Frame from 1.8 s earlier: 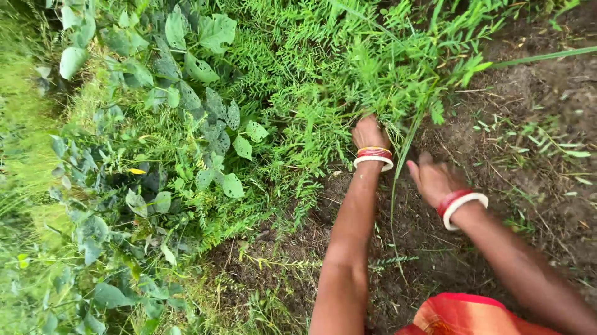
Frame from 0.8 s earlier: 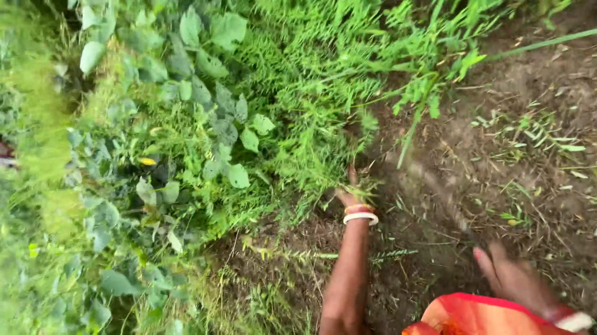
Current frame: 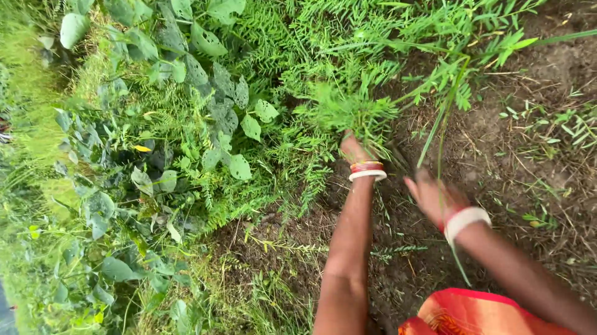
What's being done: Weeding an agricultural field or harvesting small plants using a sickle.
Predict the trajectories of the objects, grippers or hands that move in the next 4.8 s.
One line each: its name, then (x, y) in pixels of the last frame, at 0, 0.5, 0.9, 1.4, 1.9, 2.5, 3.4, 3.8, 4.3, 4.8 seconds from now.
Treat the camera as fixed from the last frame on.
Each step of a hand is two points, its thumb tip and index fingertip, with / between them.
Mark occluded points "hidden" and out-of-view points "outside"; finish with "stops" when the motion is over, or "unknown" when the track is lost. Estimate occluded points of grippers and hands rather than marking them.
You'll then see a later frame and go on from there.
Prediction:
curved metal sickle: (399, 160) (406, 172) (429, 187) (384, 168) (392, 191) (431, 212) (484, 83) (482, 58) (514, 86) (467, 59)
large bunch of feathery green weeds: (350, 114) (322, 135) (322, 149) (323, 121) (341, 131) (378, 155) outside outside (366, 51) outside
left hand: (349, 138)/(354, 142) (339, 164)/(350, 154) (333, 172)/(343, 164) (329, 145)/(335, 133) (338, 158)/(344, 162) (378, 176)/(382, 177) (451, 41)/(433, 32) (434, 27)/(435, 20) (410, 47)/(389, 60) (399, 20)/(412, 40)
right hand: (413, 182)/(421, 182) (419, 196)/(437, 199) (449, 227)/(459, 247) (398, 192)/(415, 200) (405, 221)/(419, 220) (464, 245)/(459, 246) (484, 108)/(490, 110) (477, 84)/(490, 62) (521, 153)/(527, 150) (475, 96)/(484, 102)

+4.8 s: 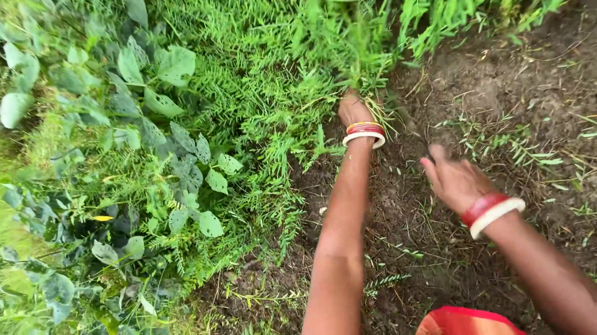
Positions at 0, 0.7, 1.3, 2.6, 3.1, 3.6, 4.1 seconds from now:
curved metal sickle: (410, 125) (476, 238) (375, 171) (369, 180) (383, 196) (414, 210) (347, 184)
large bunch of feathery green weeds: (356, 65) (447, 181) (305, 139) (301, 135) (348, 119) (315, 171) (286, 130)
left hand: (346, 85)/(360, 101) (399, 192)/(405, 189) (319, 164)/(323, 153) (312, 158)/(318, 150) (329, 151)/(341, 158) (351, 198)/(353, 201) (280, 154)/(300, 159)
right hand: (424, 160)/(435, 162) (517, 299)/(521, 278) (394, 198)/(409, 209) (388, 202)/(406, 213) (400, 229)/(411, 225) (449, 273)/(458, 267) (359, 208)/(370, 205)

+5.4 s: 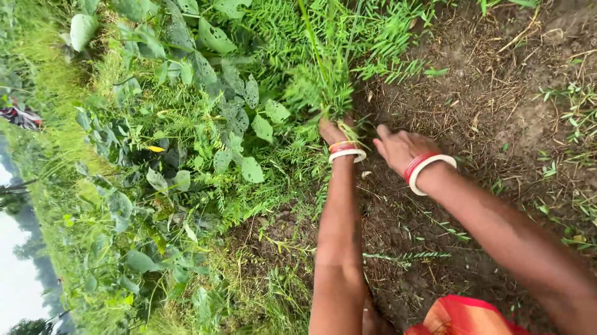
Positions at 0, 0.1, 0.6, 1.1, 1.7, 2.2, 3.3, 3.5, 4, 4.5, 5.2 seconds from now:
curved metal sickle: (369, 128) (377, 133) (571, 235) (490, 85) (428, 92) hidden hidden (482, 122) (361, 68) (363, 92) (357, 79)
large bunch of feathery green weeds: (325, 88) (336, 88) (522, 172) (358, 61) (395, 44) (590, 181) (533, 181) (409, 89) (361, 33) (352, 45) (315, 60)
left hand: (321, 115)/(329, 111) (330, 112)/(340, 110) (474, 188)/(478, 162) (361, 85)/(372, 84) (376, 70)/(373, 62) (506, 183)/(524, 159) (465, 171)/(475, 157) (380, 115)/(381, 114) (341, 53)/(316, 48) (342, 58)/(333, 50) (311, 85)/(316, 80)
right hand: (376, 141)/(389, 139) (387, 154)/(400, 152) (588, 276)/(587, 254) (515, 148)/(522, 152) (434, 118)/(447, 114) outside (595, 269)/outside (514, 181)/(531, 181) (366, 84)/(382, 83) (373, 115)/(385, 117) (371, 105)/(386, 111)

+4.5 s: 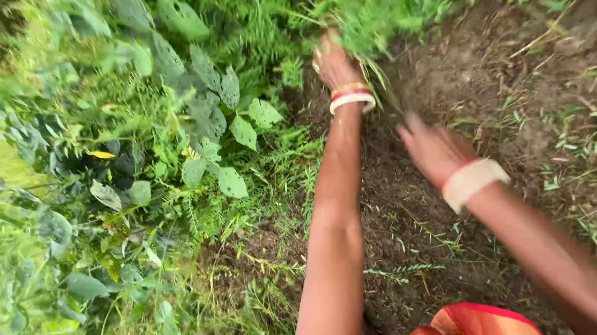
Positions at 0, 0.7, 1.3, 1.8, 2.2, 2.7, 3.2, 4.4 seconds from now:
curved metal sickle: (391, 97) (391, 82) (591, 173) (473, 73) (481, 152) (558, 195) (556, 167) (551, 161)
large bunch of feathery green weeds: (373, 28) (313, 40) (534, 108) outside (495, 20) (482, 161) (361, 183) hidden
left hand: (358, 44)/(346, 31) (306, 72)/(311, 64) (462, 117)/(463, 99) (419, 34)/outside (427, 70)/(423, 25) (435, 151)/(439, 146) (307, 198)/(313, 180) unknown
right hand: (404, 130)/(414, 132) (408, 120)/(423, 128) outside (471, 106)/(486, 107) (516, 204)/(526, 201) (567, 230)/(596, 229) (567, 230)/(589, 229) (554, 250)/(584, 229)

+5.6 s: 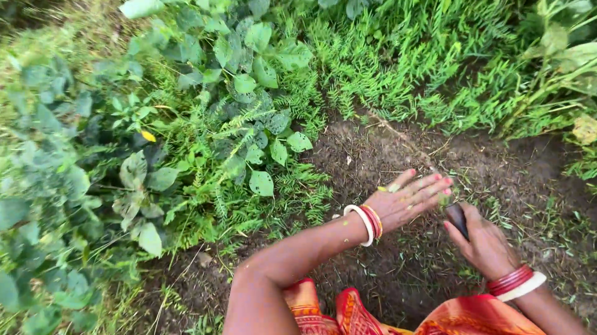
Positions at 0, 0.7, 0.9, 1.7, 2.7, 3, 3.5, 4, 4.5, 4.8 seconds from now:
curved metal sickle: (424, 158) (437, 178) (438, 174) (434, 154) (434, 201) (427, 166) (416, 178) (405, 250) (405, 267) (376, 256)
left hand: (417, 208)/(447, 190) (379, 178)/(406, 149) (375, 179)/(394, 141) (375, 184)/(389, 174) (373, 225)/(376, 224) (364, 223)/(382, 216) (293, 171)/(293, 156) (327, 250)/(313, 245) (328, 239)/(305, 234) (321, 240)/(300, 243)
right hand: (447, 228)/(460, 207) (446, 232)/(461, 211) (449, 232)/(465, 212) (453, 221)/(460, 216) (425, 215)/(436, 219) (413, 217)/(430, 209) (422, 225)/(429, 226) (431, 295)/(436, 296) (437, 298)/(441, 296) (402, 290)/(405, 293)

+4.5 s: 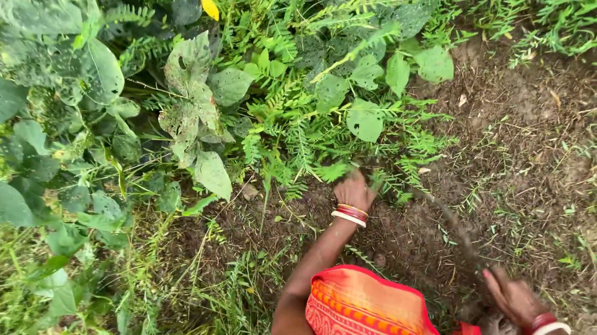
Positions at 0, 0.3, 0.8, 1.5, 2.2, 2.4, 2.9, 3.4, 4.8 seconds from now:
curved metal sickle: (457, 230) (429, 211) (393, 189) (401, 211) (381, 185) (380, 182) (378, 191) (389, 210) (392, 213)
small handful of weed sprigs: (373, 169) (373, 169) (355, 158) (368, 167) (345, 154) (361, 162) (361, 164) (364, 173) (365, 169)
left hand: (382, 184)/(352, 170) (379, 187)/(348, 182) (371, 174)/(348, 152) (358, 176)/(358, 161) (352, 173)/(334, 162) (345, 164)/(346, 150) (347, 165)/(346, 156) (351, 182)/(349, 179) (353, 185)/(354, 175)
right hand: (490, 272)/(490, 268) (454, 256)/(452, 257) (408, 224)/(411, 223) (426, 250)/(427, 243) (398, 213)/(406, 213) (391, 207)/(399, 205) (391, 211)/(400, 212) (409, 235)/(416, 237) (421, 242)/(419, 232)

